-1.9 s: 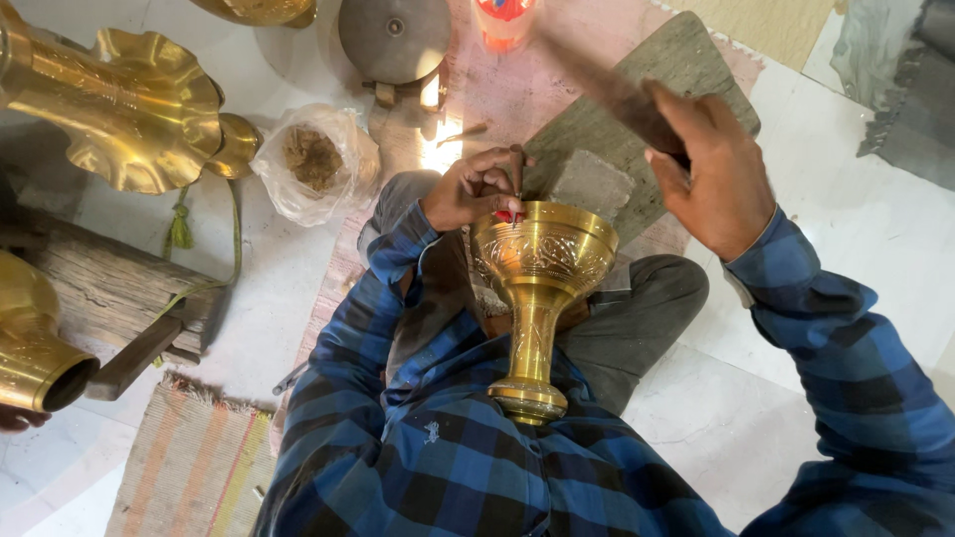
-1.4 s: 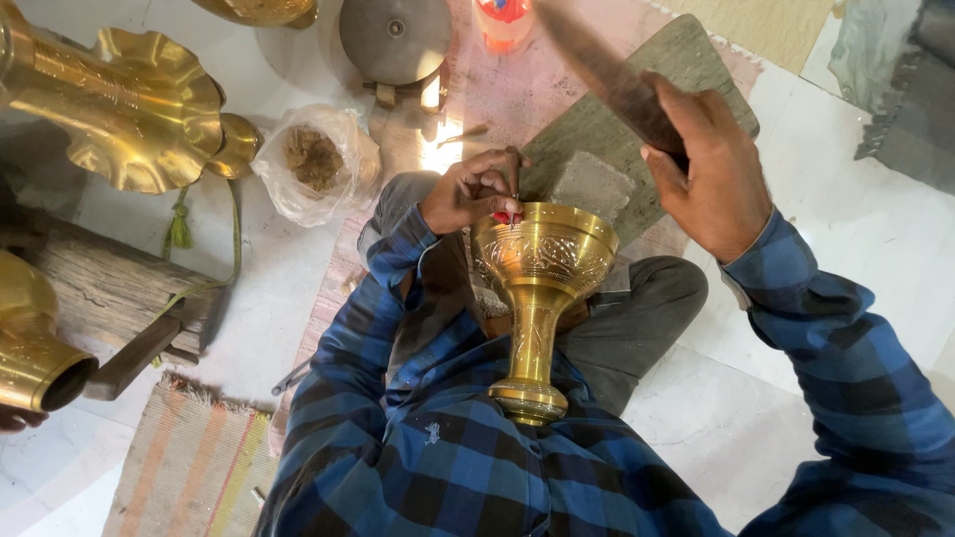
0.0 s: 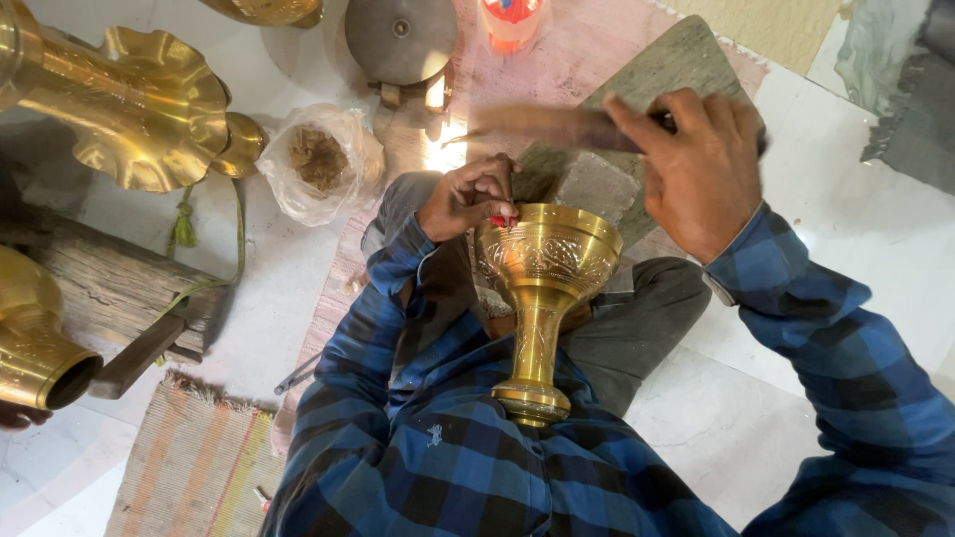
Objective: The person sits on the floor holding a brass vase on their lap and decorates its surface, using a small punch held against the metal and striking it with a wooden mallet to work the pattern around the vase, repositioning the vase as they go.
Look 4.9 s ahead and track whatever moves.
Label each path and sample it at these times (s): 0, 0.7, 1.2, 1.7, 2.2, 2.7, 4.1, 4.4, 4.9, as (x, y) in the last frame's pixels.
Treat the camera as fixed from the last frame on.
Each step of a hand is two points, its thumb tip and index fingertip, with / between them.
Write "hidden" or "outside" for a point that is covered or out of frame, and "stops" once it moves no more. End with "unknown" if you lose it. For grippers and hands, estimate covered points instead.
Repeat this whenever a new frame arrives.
small metal punch: (507, 186) (520, 150) (659, 225) (653, 228) (655, 228) (656, 225) (649, 220) stops
flat wooden mallet: (604, 130) (684, 139) (690, 278) (726, 267) (751, 247) (761, 246) (748, 237) (762, 239) (731, 231)
left hand: (512, 211)/(520, 152) (527, 176)/(528, 119) (630, 245)/(667, 219) (620, 246)/(662, 214) (621, 248)/(662, 216) (623, 248)/(664, 216) (618, 244)/(656, 210) stops
right hand: (645, 153)/(619, 96) (683, 211)/(711, 153) (671, 323)/(697, 291) (694, 320)/(727, 277) (713, 297)/(747, 258) (721, 296)/(757, 254) (716, 289)/(749, 248) (714, 289)/(751, 249) (706, 292)/(729, 249)

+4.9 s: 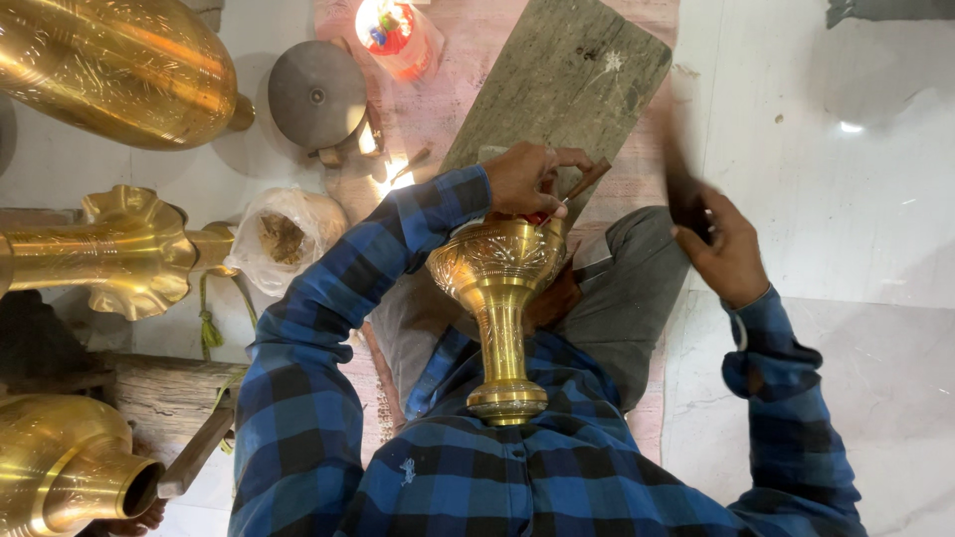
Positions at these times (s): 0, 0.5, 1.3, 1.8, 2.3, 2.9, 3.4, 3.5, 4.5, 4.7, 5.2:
small metal punch: (583, 183) (581, 181) (575, 180) (571, 176) (567, 175) (564, 173) (560, 173) (561, 173) (556, 172) stops
flat wooden mallet: (677, 164) (656, 186) (683, 155) (697, 147) (698, 138) (659, 167) (687, 138) (671, 140) (645, 159) (652, 157) (639, 158)
left hand: (563, 215)/(589, 167) (561, 215)/(587, 165) (559, 211)/(583, 166) (554, 208)/(580, 160) (552, 209)/(575, 159) (550, 209)/(572, 154) (545, 208)/(568, 153) (544, 209)/(566, 150) (543, 206)/(561, 148) stops
right hand: (676, 233)/(683, 182) (681, 230)/(686, 176) (680, 219)/(695, 163) (675, 217)/(691, 157) (673, 212)/(694, 159) (679, 213)/(686, 156) (677, 207)/(681, 149) (678, 211)/(673, 154) (680, 197)/(684, 141) (677, 199)/(672, 144) (680, 196)/(676, 140)

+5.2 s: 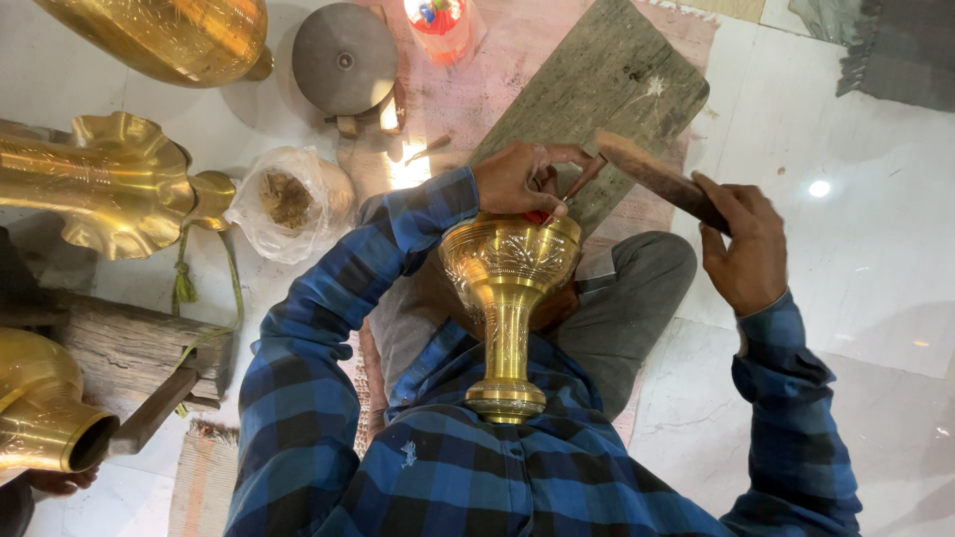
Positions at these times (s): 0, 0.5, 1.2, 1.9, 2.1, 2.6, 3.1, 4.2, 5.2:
small metal punch: (582, 180) (579, 177) (573, 177) (566, 173) (566, 173) (566, 174) (563, 173) (439, 312) (448, 332)
flat wooden mallet: (667, 182) (666, 176) (659, 172) (706, 129) (683, 131) (694, 139) (688, 139) hidden hidden
left hand: (565, 212)/(592, 159) (563, 212)/(588, 160) (557, 211)/(582, 156) (552, 207)/(573, 147) (552, 208)/(574, 148) (553, 210)/(573, 149) (551, 211)/(572, 153) (453, 314)/(429, 295) (471, 336)/(450, 318)
right hand: (699, 225)/(708, 171) (699, 221)/(710, 169) (694, 215)/(704, 162) (694, 201)/(718, 145) (683, 205)/(693, 150) (687, 204)/(694, 148) (688, 203)/(687, 149) (563, 305)/(579, 286) (520, 316)/(525, 315)

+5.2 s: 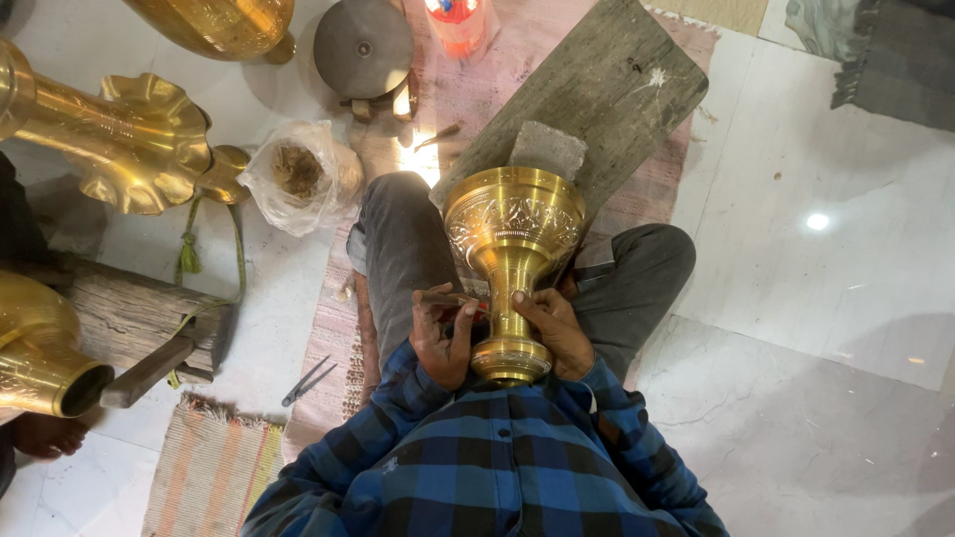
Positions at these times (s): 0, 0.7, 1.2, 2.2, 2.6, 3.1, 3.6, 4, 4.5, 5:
engraved brass vase: (513, 260) (511, 269) (510, 269) (506, 278) stops
small metal punch: (446, 301) (457, 298) (459, 306) (597, 168) (600, 162) (616, 188) stops
flat wooden mallet: hidden hidden hidden hidden hidden (611, 284) (686, 238) (709, 216) (707, 216) (693, 217)
left hand: (469, 305)/(450, 288) (482, 305)/(467, 291) (477, 312)/(464, 295) (583, 205)/(594, 169) (586, 197)/(597, 163) (592, 217)/(608, 186) (585, 221)/(615, 188) stops
right hand: (518, 293)/(523, 297) (509, 317)/(491, 312) (502, 326)/(489, 324) (539, 278)/(555, 246) (545, 270)/(556, 237) (641, 309)/(607, 290) (663, 289)/(692, 251) (688, 254)/(704, 221) (688, 258)/(722, 214) (683, 263)/(706, 222)

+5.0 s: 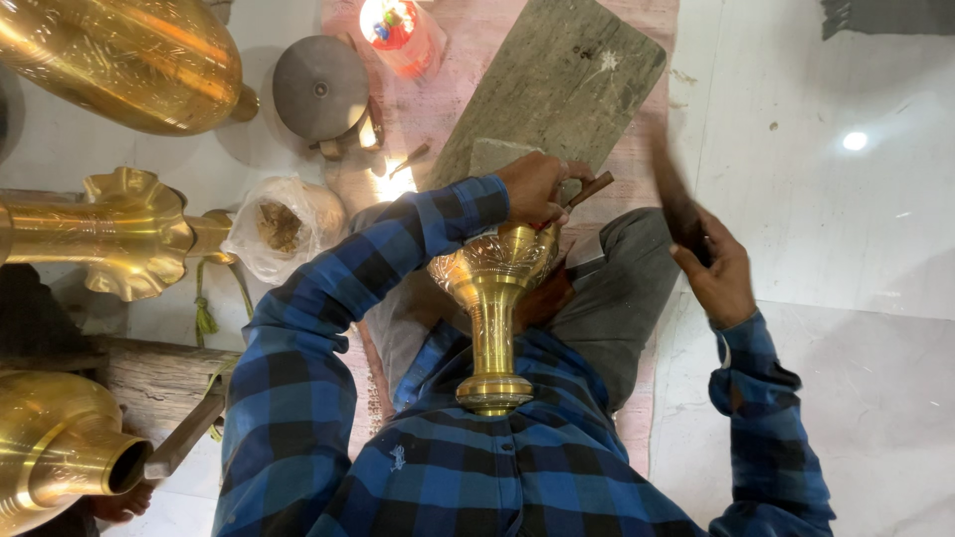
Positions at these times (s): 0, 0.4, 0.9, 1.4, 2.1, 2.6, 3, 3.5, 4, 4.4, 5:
small metal punch: (586, 191) (587, 190) (586, 189) (584, 189) (582, 185) (577, 185) (578, 183) (575, 182) (571, 182) stops
flat wooden mallet: (676, 198) (667, 215) (667, 210) (682, 192) (674, 200) (681, 180) (657, 195) (669, 189) (674, 169) (652, 186) (679, 155)
left hand: (564, 221)/(592, 179) (562, 220)/(591, 179) (562, 220)/(592, 180) (561, 220)/(592, 174) (557, 218)/(587, 174) (557, 218)/(585, 174) (555, 216)/(584, 177) (554, 215)/(581, 173) (554, 215)/(577, 165) (552, 213)/(575, 175) (550, 212)/(574, 161)
right hand: (673, 249)/(691, 201) (675, 260)/(686, 211) (674, 255)/(685, 208) (672, 240)/(695, 194) (676, 246)/(693, 197) (670, 232)/(697, 180) (677, 242)/(682, 191) (676, 238)/(689, 188) (670, 226)/(693, 173) (675, 232)/(678, 181) (663, 219)/(692, 165)

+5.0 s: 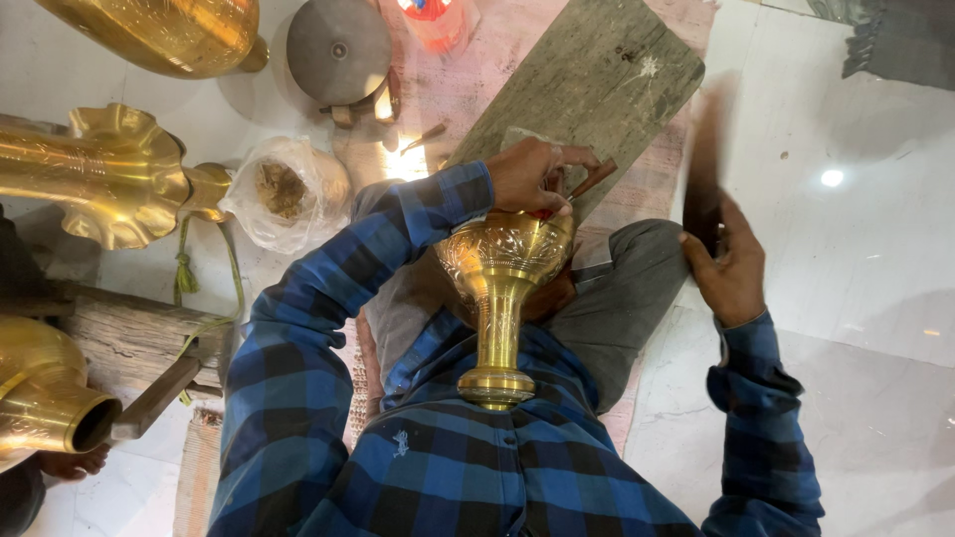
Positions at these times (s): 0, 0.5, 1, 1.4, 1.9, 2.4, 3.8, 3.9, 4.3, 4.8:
small metal punch: (589, 180) (587, 178) (585, 177) (582, 175) (578, 174) (571, 178) (567, 169) stops
flat wooden mallet: (706, 173) (665, 197) (661, 189) (707, 160) (680, 168) (651, 179) (682, 135) (642, 165) (686, 135) (688, 121)
left hand: (570, 213)/(601, 164) (566, 209)/(594, 163) (562, 209)/(589, 160) (563, 209)/(589, 158) (562, 205)/(587, 156) (557, 207)/(582, 167) (555, 202)/(573, 150) (553, 203)/(572, 151) (553, 203)/(570, 152) (551, 201)/(565, 144)
right hand: (680, 234)/(718, 185) (684, 243)/(688, 192) (694, 237)/(694, 186) (682, 222)/(720, 168) (680, 222)/(698, 173) (694, 221)/(685, 169) (671, 201)/(697, 138) (681, 210)/(671, 155) (683, 200)/(709, 142) (671, 194)/(692, 128)

